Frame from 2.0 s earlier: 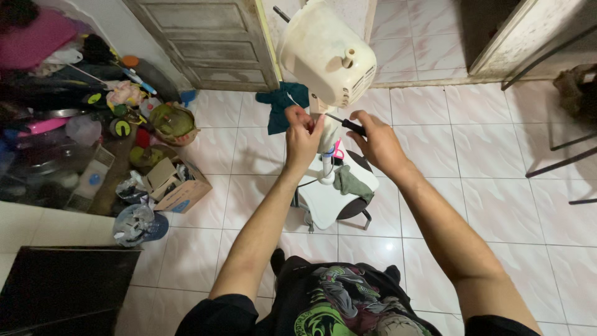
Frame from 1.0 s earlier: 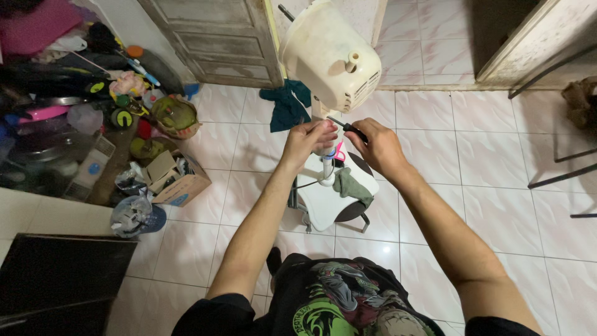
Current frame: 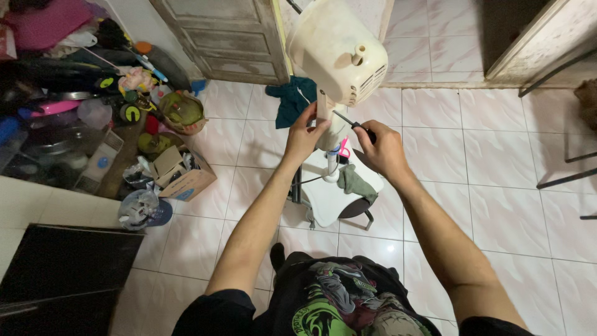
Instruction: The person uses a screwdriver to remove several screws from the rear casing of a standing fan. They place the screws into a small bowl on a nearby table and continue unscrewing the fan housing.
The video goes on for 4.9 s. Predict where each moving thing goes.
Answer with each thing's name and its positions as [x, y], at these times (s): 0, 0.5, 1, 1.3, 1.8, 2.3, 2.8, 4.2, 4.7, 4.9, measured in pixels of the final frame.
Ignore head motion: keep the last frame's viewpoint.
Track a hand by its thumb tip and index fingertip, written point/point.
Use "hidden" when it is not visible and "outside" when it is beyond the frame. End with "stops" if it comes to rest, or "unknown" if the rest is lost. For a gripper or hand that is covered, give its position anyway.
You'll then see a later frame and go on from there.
left hand: [329, 122]/[320, 100] [328, 122]/[321, 101] [327, 123]/[320, 102] [329, 123]/[319, 102] [333, 116]/[320, 92] [333, 116]/[315, 91] [333, 115]/[320, 92] [336, 115]/[324, 96] stops
right hand: [356, 130]/[361, 131] [357, 117]/[346, 134] [355, 117]/[352, 133] [351, 128]/[359, 124] [346, 129]/[352, 128] [349, 131]/[359, 130] [352, 133]/[362, 132] [349, 127]/[358, 125] [350, 127]/[359, 130] [351, 129]/[362, 132]

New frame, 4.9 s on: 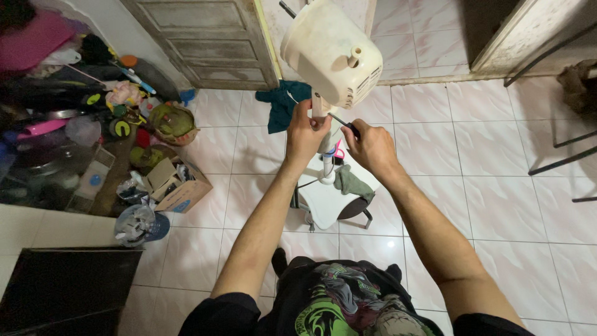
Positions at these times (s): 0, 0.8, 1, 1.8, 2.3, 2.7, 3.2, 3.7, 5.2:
black-handled screwdriver: [348, 125] [340, 126] [339, 126] [335, 122] [332, 122] [336, 124] [353, 143] [352, 129] [354, 136]
left hand: [330, 118]/[315, 101] [327, 123]/[314, 104] [327, 123]/[314, 104] [329, 125]/[315, 106] [328, 122]/[312, 103] [327, 123]/[312, 105] [327, 128]/[313, 105] stops
right hand: [343, 131]/[353, 134] [341, 125]/[340, 142] [339, 135]/[351, 133] [336, 122]/[336, 127] [338, 133]/[338, 124] [342, 134]/[342, 128] [366, 154]/[360, 146] [371, 134]/[362, 131] [357, 144]/[358, 138]

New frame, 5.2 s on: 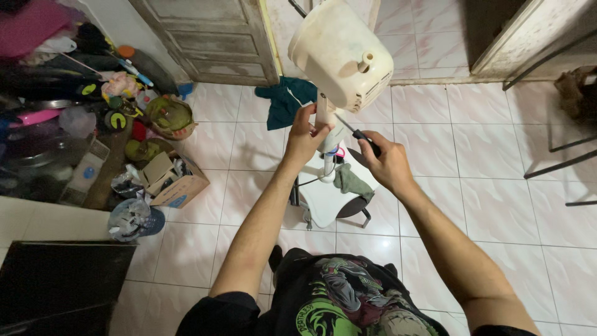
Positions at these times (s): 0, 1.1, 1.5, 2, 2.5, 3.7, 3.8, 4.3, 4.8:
black-handled screwdriver: [357, 133] [353, 126] [348, 129] stops
left hand: [332, 127]/[320, 105] [331, 128]/[320, 104] [331, 128]/[318, 105] [338, 116]/[322, 112] [339, 116]/[326, 107] [335, 120]/[321, 103] [334, 120]/[320, 104] [333, 122]/[320, 104] [337, 119]/[322, 102]
right hand: [361, 142]/[362, 135] [358, 122]/[349, 137] [350, 125]/[345, 144] [344, 135]/[349, 129] [347, 137]/[351, 130] [344, 133]/[354, 132] [342, 129]/[347, 131] [341, 129]/[349, 133] [344, 135]/[347, 131]

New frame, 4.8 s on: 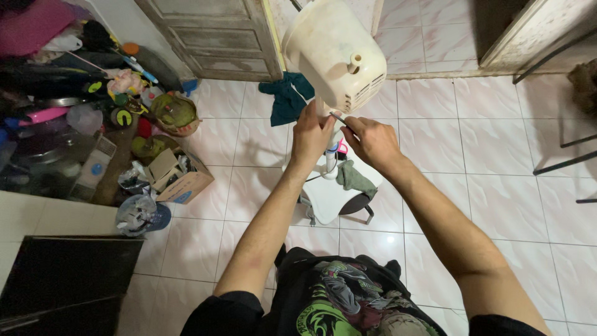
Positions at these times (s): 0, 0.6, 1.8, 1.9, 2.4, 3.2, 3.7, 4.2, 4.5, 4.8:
black-handled screwdriver: [345, 123] [346, 126] [354, 131] [353, 130] [357, 129] [413, 142] [563, 185] outside outside outside
small metal screw: hidden hidden [329, 109] [329, 109] [330, 108] [372, 127] [510, 138] outside outside outside
left hand: [337, 114]/[322, 98] [337, 112]/[322, 97] [321, 113]/[328, 116] [321, 113]/[328, 115] [323, 112]/[329, 113] [368, 131]/[370, 127] [509, 144]/[508, 134] outside outside outside
right hand: [343, 130]/[347, 127] [345, 132]/[350, 129] [348, 135]/[354, 132] [347, 132]/[351, 127] [353, 132]/[354, 129] [418, 145]/[406, 146] [579, 183]/[553, 177] outside outside outside

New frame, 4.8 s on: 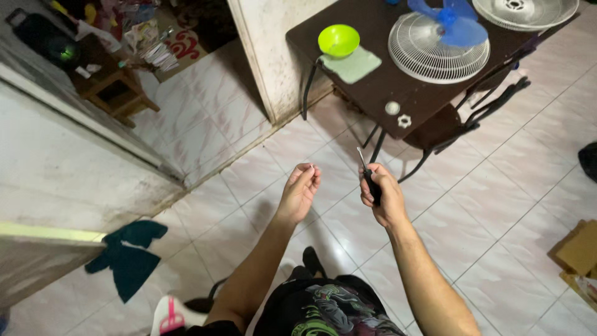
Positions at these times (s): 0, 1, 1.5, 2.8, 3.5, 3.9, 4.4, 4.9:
black-handled screwdriver: [368, 175] [362, 81] [359, 85] [325, 90] [203, 220] [125, 306] outside outside
cream standing fan: [173, 319] [173, 319] [173, 319] [173, 319] [173, 319] [173, 319] outside outside
small metal screw: [311, 165] [324, 84] [326, 89] hidden hidden hidden hidden hidden
left hand: [310, 171]/[309, 167] [322, 88]/[321, 86] [324, 89]/[323, 89] [293, 112]/[291, 109] [186, 294]/[177, 292] outside outside outside
right hand: [374, 175]/[363, 171] [365, 82]/[361, 79] [362, 86]/[357, 84] [330, 89]/[324, 89] [210, 217]/[205, 224] [133, 303]/[130, 313] outside outside

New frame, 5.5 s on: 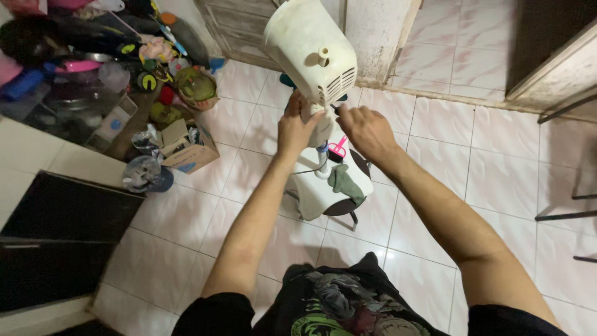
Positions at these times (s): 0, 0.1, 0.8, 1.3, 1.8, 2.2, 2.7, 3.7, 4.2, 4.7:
black-handled screwdriver: [337, 110] [333, 107] [349, 125] [343, 126] [344, 125] [344, 128] [348, 133] [353, 129] [354, 126] [361, 133]
cream standing fan: [318, 95] [318, 94] [329, 103] [325, 107] [328, 107] [329, 109] [328, 110] [334, 110] stops
left hand: [323, 112]/[299, 86] [322, 112]/[301, 87] [328, 122]/[323, 101] [325, 124]/[321, 102] [327, 125]/[321, 100] [327, 125]/[320, 97] [328, 126]/[323, 102] [330, 131]/[322, 100] stops
right hand: [348, 112]/[342, 117] [348, 111]/[340, 117] [348, 128]/[352, 120] [342, 138]/[348, 131] [341, 133]/[350, 130] [347, 122]/[346, 117] [354, 128]/[343, 129] [346, 128]/[359, 132] [351, 129]/[363, 127] [368, 126]/[359, 147]

